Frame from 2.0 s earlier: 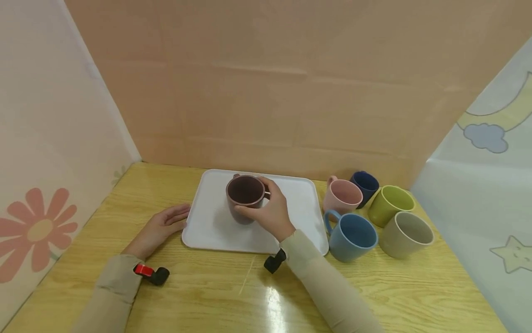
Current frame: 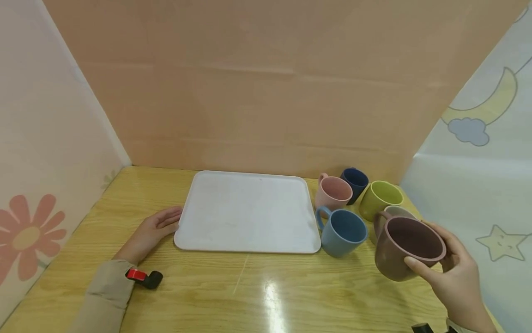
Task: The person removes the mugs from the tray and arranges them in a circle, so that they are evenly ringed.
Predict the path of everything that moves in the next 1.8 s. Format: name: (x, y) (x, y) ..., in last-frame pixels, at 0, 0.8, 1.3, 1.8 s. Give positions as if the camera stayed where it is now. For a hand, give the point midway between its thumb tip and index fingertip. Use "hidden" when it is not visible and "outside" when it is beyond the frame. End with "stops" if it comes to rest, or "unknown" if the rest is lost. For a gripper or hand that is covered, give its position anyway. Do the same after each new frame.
brown mug: (408, 248) (386, 255) stops
right hand: (425, 241) (401, 252) stops

